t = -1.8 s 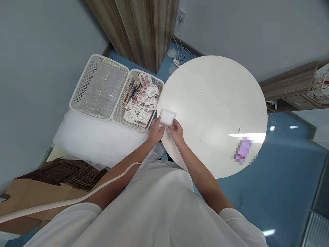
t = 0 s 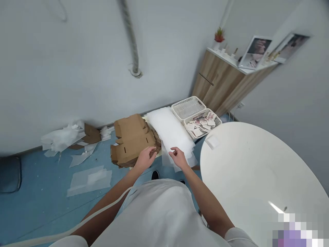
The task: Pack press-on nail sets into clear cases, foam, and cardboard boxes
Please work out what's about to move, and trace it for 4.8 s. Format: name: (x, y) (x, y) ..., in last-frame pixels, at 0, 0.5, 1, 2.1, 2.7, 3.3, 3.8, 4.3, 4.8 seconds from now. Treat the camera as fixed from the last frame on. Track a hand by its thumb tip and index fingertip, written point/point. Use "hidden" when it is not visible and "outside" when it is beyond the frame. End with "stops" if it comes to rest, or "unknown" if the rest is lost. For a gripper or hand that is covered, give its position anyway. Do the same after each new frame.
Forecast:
brown cardboard mailer box: (133, 139) (135, 138) (132, 136) (131, 133) (169, 136) (229, 184) (235, 195) (240, 191) (242, 191)
left hand: (156, 152)/(156, 149) (126, 150)/(124, 146) (137, 156)/(138, 153) (131, 155)/(133, 149) (145, 151)/(146, 146) (204, 178)/(204, 177) (218, 186)/(218, 179) (219, 174)/(219, 164) (216, 196)/(221, 196)
right hand: (171, 152)/(171, 149) (155, 141)/(155, 135) (153, 137)/(153, 135) (150, 135)/(150, 135) (191, 149)/(191, 144) (260, 221)/(248, 209) (255, 234)/(252, 223) (249, 229)/(258, 236) (254, 222)/(271, 231)

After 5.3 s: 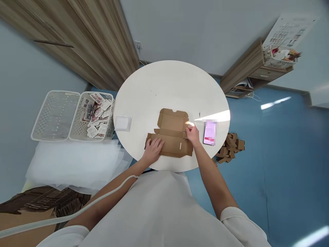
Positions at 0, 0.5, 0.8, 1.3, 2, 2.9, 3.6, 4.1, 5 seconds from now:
brown cardboard mailer box: (171, 135) (170, 136) (168, 137) (165, 142) (165, 142) (164, 142) (164, 144) (163, 143) (166, 144)
left hand: (159, 153)/(165, 142) (163, 151)/(168, 131) (161, 154)/(165, 135) (145, 159)/(141, 143) (146, 148)/(147, 144) (149, 148)/(149, 145) (150, 149)/(151, 144) (151, 161)/(156, 137) (158, 165)/(158, 140)
right hand: (187, 128)/(188, 123) (186, 133)/(187, 127) (171, 154)/(173, 138) (171, 158)/(172, 140) (169, 159)/(171, 142) (166, 163)/(169, 143) (165, 164)/(170, 144) (165, 165)/(168, 143) (177, 155)/(181, 150)

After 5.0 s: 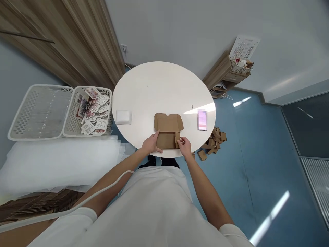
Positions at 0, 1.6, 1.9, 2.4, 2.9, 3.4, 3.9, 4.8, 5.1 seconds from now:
white foam-wrapped nail case: (123, 117) (123, 117) (123, 117) (123, 117) (123, 117) (124, 116) (132, 127) (173, 126) (171, 127)
brown cardboard mailer box: (168, 132) (174, 118) stops
left hand: (163, 153)/(159, 131) (164, 139)/(161, 126) (165, 140)/(159, 127) (150, 141)/(149, 135) (122, 125)/(115, 119) (122, 121)/(118, 116) (127, 129)/(125, 126) (168, 128)/(166, 124) (170, 133)/(169, 126)
right hand: (179, 141)/(180, 138) (180, 133)/(183, 127) (181, 134)/(184, 128) (177, 138)/(181, 130) (135, 132)/(138, 124) (128, 120)/(135, 115) (136, 128)/(139, 122) (177, 132)/(177, 125) (177, 133)/(176, 125)

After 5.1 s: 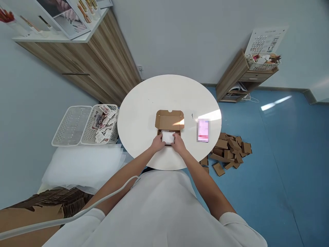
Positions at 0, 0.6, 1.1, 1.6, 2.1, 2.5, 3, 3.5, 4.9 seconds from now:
brown cardboard mailer box: (170, 127) (170, 127) (170, 127) (168, 128) (167, 136) (167, 143) stops
left hand: (165, 144)/(166, 136) (169, 145)/(167, 136) (149, 122)/(150, 124) (151, 117)/(159, 122) (146, 124)/(158, 127) (156, 141)/(158, 137) (157, 146)/(153, 137) (155, 156)/(157, 142) (155, 142)/(158, 138)
right hand: (173, 144)/(172, 136) (170, 145)/(171, 137) (192, 123)/(188, 125) (189, 116)/(181, 120) (188, 126)/(178, 128) (179, 142)/(178, 138) (177, 148)/(179, 140) (177, 154)/(179, 144) (182, 142)/(180, 140)

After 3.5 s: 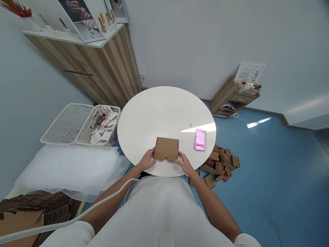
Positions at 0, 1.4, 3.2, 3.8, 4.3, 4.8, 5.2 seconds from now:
brown cardboard mailer box: (166, 149) (168, 150) (162, 152) (163, 152) (198, 171) (247, 172) (237, 159)
left hand: (154, 161)/(157, 147) (157, 147)/(158, 144) (155, 156)/(152, 148) (156, 155)/(155, 147) (193, 166)/(186, 159) (239, 169)/(231, 160) (217, 176)/(212, 168)
right hand: (176, 161)/(178, 151) (182, 149)/(180, 147) (170, 157)/(174, 151) unknown

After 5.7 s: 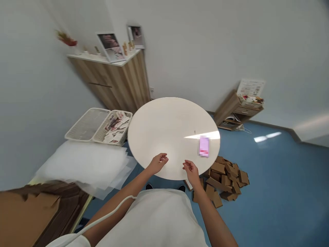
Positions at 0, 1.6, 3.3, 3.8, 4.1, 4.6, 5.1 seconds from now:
card of dark press-on nails: hidden hidden (107, 134) (104, 140) (108, 153) (133, 159) (155, 153)
left hand: (168, 159)/(168, 156) (90, 179)/(93, 175) (105, 137)/(107, 132) (101, 146)/(100, 138) (103, 161)/(107, 154) (124, 163)/(132, 164) (147, 157)/(150, 152)
right hand: (185, 164)/(185, 161) (110, 161)/(112, 160) (112, 137)/(112, 133) (110, 139)/(111, 135) (116, 151)/(117, 148) (138, 161)/(142, 153) (163, 152)/(161, 148)

